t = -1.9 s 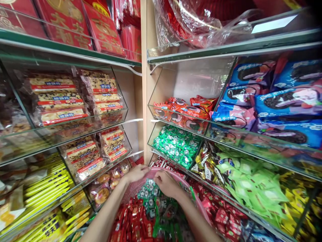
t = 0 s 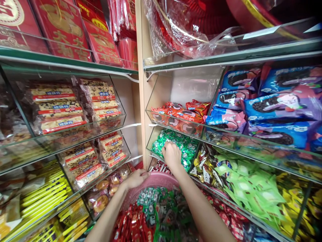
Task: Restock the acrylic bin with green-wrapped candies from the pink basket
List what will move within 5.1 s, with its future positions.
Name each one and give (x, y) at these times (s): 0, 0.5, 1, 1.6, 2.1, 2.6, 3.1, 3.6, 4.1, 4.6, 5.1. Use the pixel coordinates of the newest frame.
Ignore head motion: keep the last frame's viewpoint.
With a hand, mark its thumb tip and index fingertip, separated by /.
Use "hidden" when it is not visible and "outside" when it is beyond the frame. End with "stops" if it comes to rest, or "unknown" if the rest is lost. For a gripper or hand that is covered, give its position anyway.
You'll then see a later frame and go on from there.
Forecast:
right hand: (165, 147)/(165, 148) (166, 147)/(166, 148) (163, 144)/(162, 147) (154, 182)/(153, 186) (152, 180)/(151, 183) (165, 150)/(162, 152) (164, 154)/(163, 154) (167, 150)/(164, 152) (154, 177)/(153, 182) (156, 181)/(156, 187) (158, 168)/(157, 170)

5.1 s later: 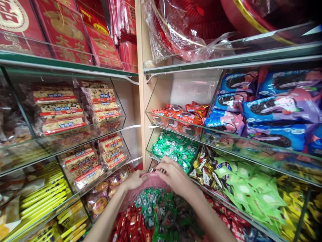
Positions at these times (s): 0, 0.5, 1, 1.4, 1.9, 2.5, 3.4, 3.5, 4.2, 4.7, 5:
right hand: (158, 170)/(157, 172) (170, 151)/(170, 148) (173, 149)/(172, 148) (175, 141)/(174, 142) (157, 176)/(156, 180) (157, 184)/(155, 186) (173, 151)/(174, 153) (174, 151)/(174, 153) (153, 159)/(154, 164) (155, 179)/(154, 181) (152, 182)/(152, 184)

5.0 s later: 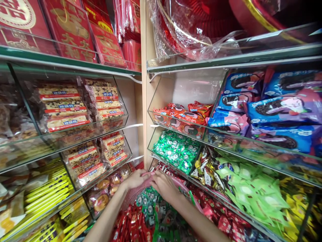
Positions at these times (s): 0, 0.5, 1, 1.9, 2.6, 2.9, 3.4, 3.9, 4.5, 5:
right hand: (153, 181)/(153, 182) (164, 152)/(163, 154) (164, 154)/(164, 153) (167, 150)/(166, 153) (162, 183)/(161, 190) (165, 184)/(163, 189) (159, 183)/(158, 185) (165, 148)/(164, 150) (168, 147)/(167, 148) (151, 169)/(149, 173)

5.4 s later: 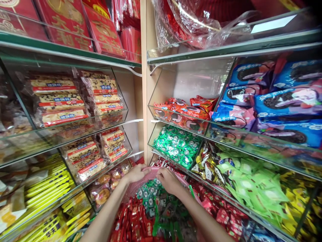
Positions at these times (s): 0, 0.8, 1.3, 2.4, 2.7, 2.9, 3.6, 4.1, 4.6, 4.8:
right hand: (158, 175)/(157, 181) (168, 182)/(166, 181) (168, 180)/(165, 180) (170, 145)/(168, 147) (169, 141)/(168, 143) (164, 141)/(162, 144) (159, 174)/(156, 177) (168, 151)/(166, 153) (180, 144)/(178, 144) (181, 143)/(178, 145)

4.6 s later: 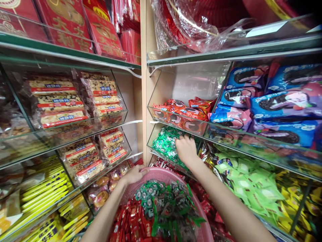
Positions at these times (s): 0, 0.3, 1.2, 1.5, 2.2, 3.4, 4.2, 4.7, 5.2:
right hand: (179, 145)/(177, 145) (180, 144)/(177, 146) (157, 172)/(154, 176) (160, 179)/(157, 182) (163, 172)/(159, 174) (180, 151)/(181, 158) (157, 178)/(156, 182) (154, 180)/(152, 180) (173, 149)/(171, 154)

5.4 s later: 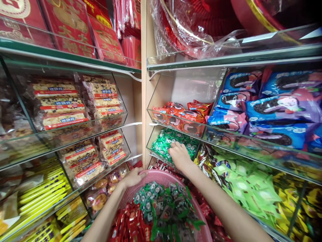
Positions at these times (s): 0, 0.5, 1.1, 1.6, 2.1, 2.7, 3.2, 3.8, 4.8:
right hand: (173, 152)/(171, 155) (174, 150)/(173, 152) (153, 182)/(153, 185) (154, 182)/(152, 183) (163, 163)/(161, 166) (181, 150)/(179, 152) (183, 146)/(181, 148) (158, 177)/(156, 182) (158, 183)/(155, 182)

